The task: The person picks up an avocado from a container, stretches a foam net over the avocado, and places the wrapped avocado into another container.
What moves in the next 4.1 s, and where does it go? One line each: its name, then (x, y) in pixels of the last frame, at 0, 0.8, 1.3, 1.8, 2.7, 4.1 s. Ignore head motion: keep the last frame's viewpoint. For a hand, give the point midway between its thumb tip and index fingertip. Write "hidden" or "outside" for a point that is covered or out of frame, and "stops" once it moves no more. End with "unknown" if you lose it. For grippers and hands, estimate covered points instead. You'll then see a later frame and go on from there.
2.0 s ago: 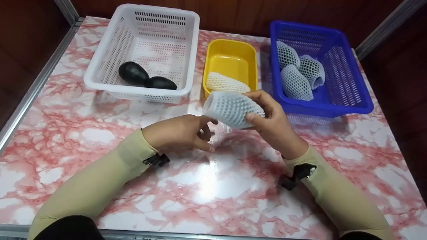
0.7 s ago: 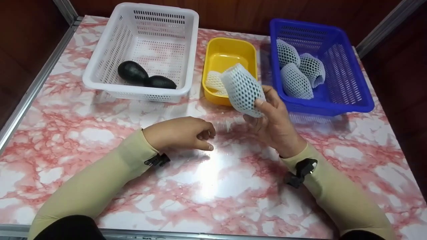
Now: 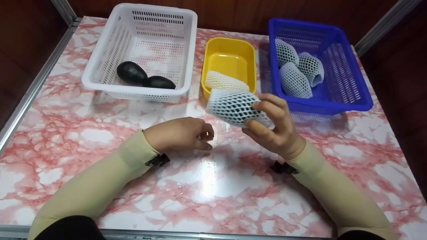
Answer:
avocado wrapped in white foam net: (238, 108) (323, 57) (324, 81) (320, 84) hidden (323, 86)
right hand: (249, 120) (331, 55) (329, 79) (331, 85) (298, 73) (235, 140)

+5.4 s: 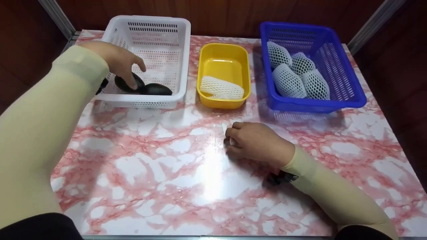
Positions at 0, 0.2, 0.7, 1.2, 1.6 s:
dark green avocado: (129, 83) (129, 83) (131, 83) (134, 79) (147, 62)
left hand: (145, 78) (142, 81) (141, 85) (142, 81) (154, 64)

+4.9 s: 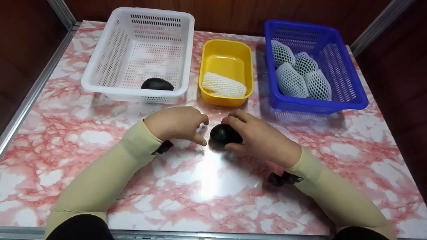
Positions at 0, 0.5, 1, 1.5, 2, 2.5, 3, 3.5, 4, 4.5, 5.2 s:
white foam net sleeve: (224, 85) (224, 85) (224, 85) (224, 85) (241, 86) (241, 77) (254, 83) (208, 115) (201, 131) (204, 133) (200, 133)
left hand: (207, 136) (211, 127) (240, 83) (233, 85) (231, 84) (234, 73) (218, 84) (189, 121) (194, 137) (203, 139) (196, 125)

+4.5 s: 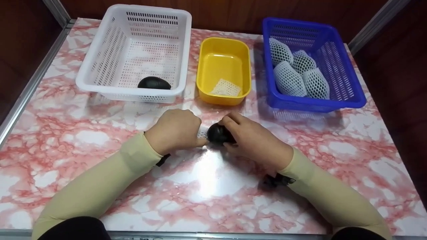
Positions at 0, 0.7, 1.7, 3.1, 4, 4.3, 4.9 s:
dark green avocado: (220, 134) (221, 134) (220, 134) (210, 132) (214, 128) (215, 129) (220, 117)
white foam net sleeve: (202, 133) (197, 133) (198, 134) (195, 140) (202, 129) (205, 132) (209, 119)
left hand: (201, 138) (193, 125) (192, 133) (202, 129) (215, 133) (221, 132) (221, 120)
right hand: (224, 134) (224, 134) (225, 133) (210, 131) (217, 128) (216, 130) (226, 116)

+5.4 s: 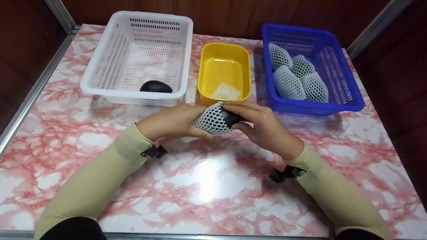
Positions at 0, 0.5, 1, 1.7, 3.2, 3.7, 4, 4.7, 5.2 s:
dark green avocado: (221, 119) (218, 127) (218, 124) (217, 122) (216, 137) (225, 132) (231, 119) (242, 101) (240, 99)
white foam net sleeve: (211, 120) (212, 127) (214, 125) (212, 123) (213, 138) (220, 134) (226, 119) (241, 100) (238, 98)
left hand: (216, 126) (220, 135) (223, 129) (217, 128) (223, 139) (206, 148) (204, 150) (209, 146) (210, 144)
right hand: (231, 115) (227, 125) (229, 123) (229, 119) (217, 144) (229, 131) (238, 115) (249, 95) (250, 90)

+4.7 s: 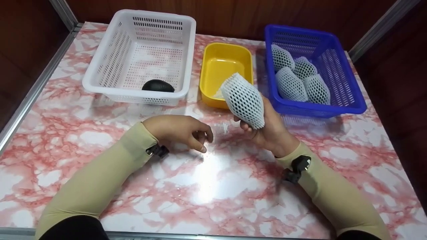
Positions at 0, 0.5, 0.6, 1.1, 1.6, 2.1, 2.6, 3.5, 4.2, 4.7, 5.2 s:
dark green avocado: (244, 102) (242, 100) (241, 99) (234, 113) (231, 119) (280, 75) (329, 55) (325, 69) (327, 69) (329, 74) (329, 74)
white foam net sleeve: (243, 101) (240, 99) (239, 97) (230, 112) (229, 119) (280, 72) (330, 52) (325, 67) (327, 68) (329, 74) (329, 74)
right hand: (251, 96) (253, 91) (254, 90) (245, 116) (245, 125) (292, 77) (336, 51) (330, 73) (331, 77) (325, 43) (269, 62)

